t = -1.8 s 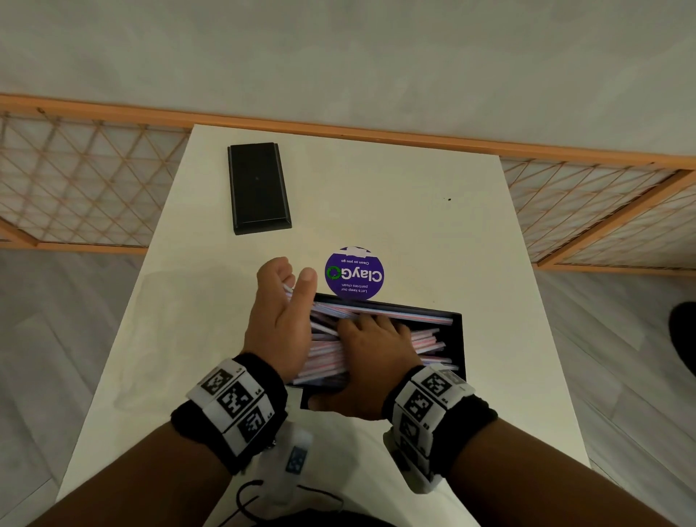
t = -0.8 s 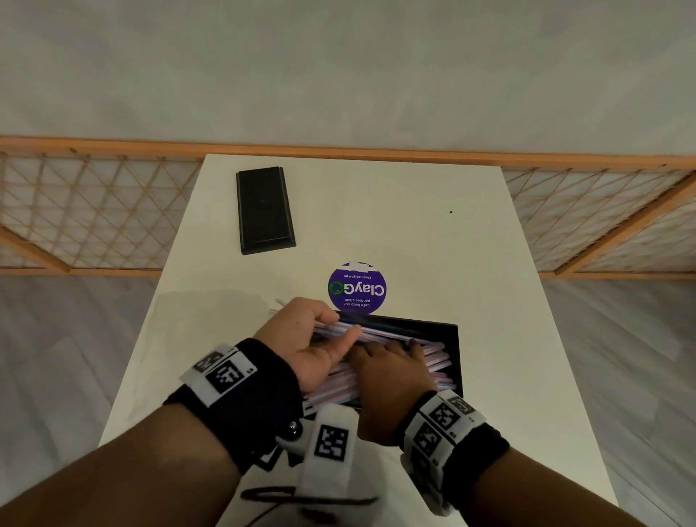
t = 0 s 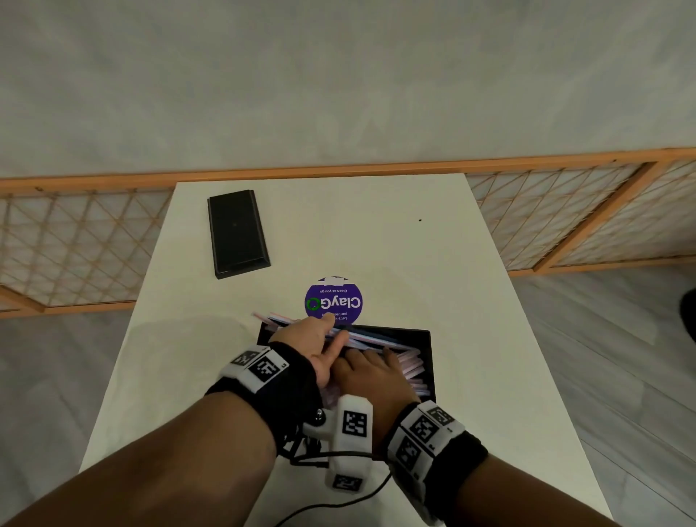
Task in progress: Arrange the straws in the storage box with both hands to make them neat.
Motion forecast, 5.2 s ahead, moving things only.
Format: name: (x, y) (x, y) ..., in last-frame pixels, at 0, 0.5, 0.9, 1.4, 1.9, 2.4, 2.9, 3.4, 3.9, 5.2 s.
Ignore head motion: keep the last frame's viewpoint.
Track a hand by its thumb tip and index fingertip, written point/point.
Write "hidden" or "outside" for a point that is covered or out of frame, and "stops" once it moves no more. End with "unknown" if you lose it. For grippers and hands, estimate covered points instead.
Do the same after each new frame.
bunch of pink and blue striped straws: (350, 365) (340, 369) (335, 362) (322, 368) (322, 364) (327, 361) (329, 361) (317, 361) (325, 362) (334, 374)
single pink straw: hidden hidden hidden hidden hidden hidden (324, 326) (280, 286) hidden hidden
left hand: (330, 320)/(335, 326) (321, 319)/(309, 317) (324, 306)/(310, 312) (335, 307)/(329, 317) (263, 218)/(295, 257) (254, 283)/(240, 270) (266, 305)/(269, 311) (261, 254)/(260, 258) (253, 265)/(262, 282) (302, 338)/(311, 332)
right hand: (328, 403)/(334, 360) (315, 397)/(336, 354) (307, 382)/(324, 327) (316, 358)/(321, 327) (339, 323)/(351, 327) (270, 390)/(320, 349) (293, 415)/(311, 349) (309, 345)/(336, 306) (302, 383)/(343, 347) (302, 426)/(312, 350)

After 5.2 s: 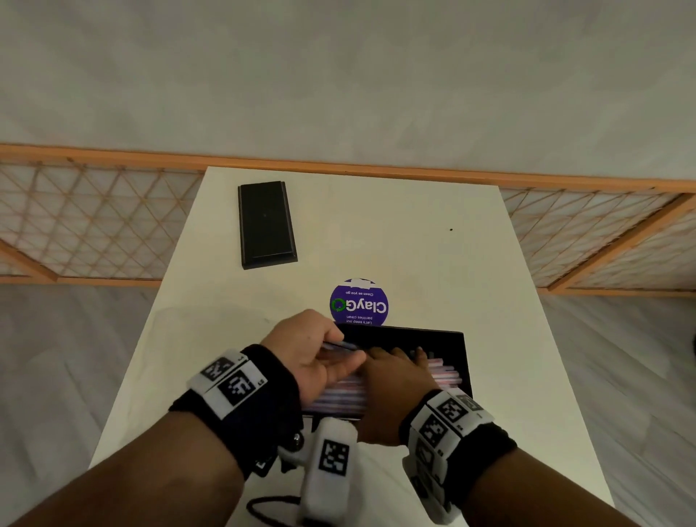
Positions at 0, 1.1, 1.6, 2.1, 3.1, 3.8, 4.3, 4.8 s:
bunch of pink and blue striped straws: (370, 382) (372, 384) (375, 383) (375, 384) (371, 383) (374, 386) (385, 392) (373, 400)
left hand: (341, 343)/(348, 337) (299, 350)/(290, 361) (351, 329)/(353, 324) (338, 327)/(345, 320) (302, 341)/(304, 356) (350, 456)/(357, 363) (379, 435)/(370, 387) (359, 476)/(377, 392)
right hand: (333, 433)/(344, 355) (339, 432)/(359, 365) (341, 424)/(360, 349) (358, 401)/(361, 348) (338, 433)/(366, 360) (370, 451)/(375, 367) (382, 459)/(375, 385) (382, 466)/(371, 401)

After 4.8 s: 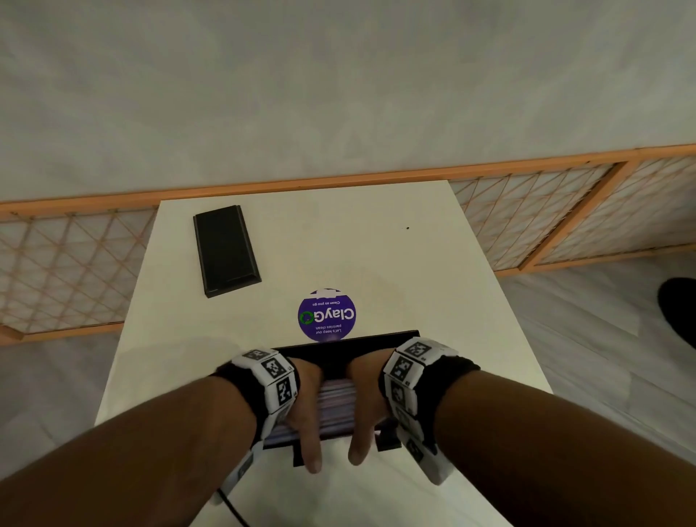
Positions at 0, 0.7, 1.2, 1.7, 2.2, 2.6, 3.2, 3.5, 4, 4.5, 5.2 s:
bunch of pink and blue striped straws: (338, 406) (338, 416) (340, 416) (344, 406) (346, 407) (347, 414) (346, 413) (346, 414) (339, 414) (333, 424) (330, 421)
black rectangular storage box: (338, 391) (338, 400) (339, 403) (347, 400) (347, 399) (346, 409) (348, 412) (348, 412) (342, 409) (336, 414) (338, 413)
left hand: (326, 484)/(346, 398) (321, 476)/(334, 424) (321, 475)/(331, 428) (319, 467)/(329, 393) (336, 464)/(339, 389) (337, 470)/(337, 405) (332, 465)/(331, 405) (335, 472)/(332, 408) (325, 489)/(299, 421) (303, 506)/(288, 438) (272, 415)/(285, 400)
right hand: (349, 470)/(340, 408) (358, 455)/(358, 428) (357, 460)/(352, 422) (341, 478)/(354, 399) (349, 464)/(349, 392) (360, 459)/(355, 406) (367, 461)/(357, 416) (367, 463)/(355, 411) (374, 464)/(353, 401) (374, 465)/(354, 402) (338, 491)/(355, 387)

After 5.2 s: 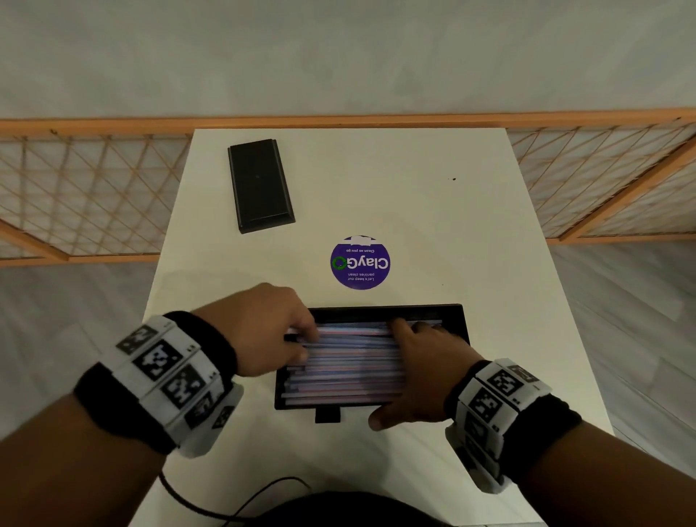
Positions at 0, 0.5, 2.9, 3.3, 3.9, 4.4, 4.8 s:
left hand: (309, 349)/(321, 337) (340, 357)/(341, 342) unknown
right hand: (369, 426)/(389, 333) (375, 418)/(403, 324) (390, 420)/(389, 373) (394, 407)/(389, 381) (387, 411)/(396, 372) (392, 409)/(387, 356) (388, 410)/(385, 367)

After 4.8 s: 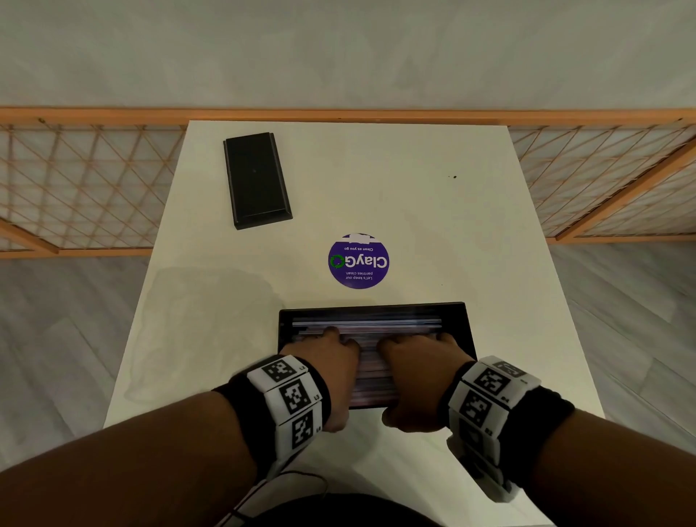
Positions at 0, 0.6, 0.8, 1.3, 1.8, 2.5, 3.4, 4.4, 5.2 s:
left hand: (334, 421)/(347, 362) (337, 414)/(343, 363) (335, 412)/(341, 362) (333, 415)/(344, 367) (336, 411)/(346, 370) (337, 414)/(342, 379) (338, 410)/(348, 375) (345, 417)/(348, 384) (337, 411)/(351, 373)
right hand: (387, 414)/(384, 370) (390, 411)/(386, 368) (392, 407)/(384, 367) (393, 405)/(385, 363) (394, 406)/(383, 367) (401, 408)/(395, 377) stops

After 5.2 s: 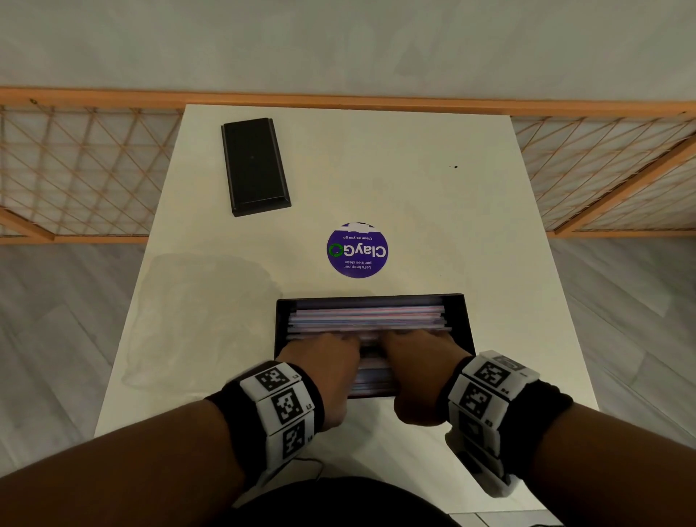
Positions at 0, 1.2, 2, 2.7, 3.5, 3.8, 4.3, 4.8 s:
bunch of pink and blue striped straws: (371, 346) (370, 348) (368, 347) (370, 338) (370, 332) stops
black rectangular storage box: (373, 347) (373, 347) (371, 346) (371, 341) (371, 334) (371, 334) (371, 333) (371, 329)
left hand: (334, 397)/(348, 360) (347, 400)/(354, 372) (342, 397)/(349, 363) (343, 390)/(350, 366) (343, 384)/(350, 359) (340, 390)/(344, 346) (350, 379)/(340, 371) (353, 390)/(358, 302)
right hand: (400, 395)/(384, 362) (390, 401)/(385, 374) (395, 395)/(380, 361) (396, 390)/(389, 371) (390, 386)/(383, 371) (390, 387)/(390, 356) (394, 389)/(388, 379) (384, 400)/(389, 339)

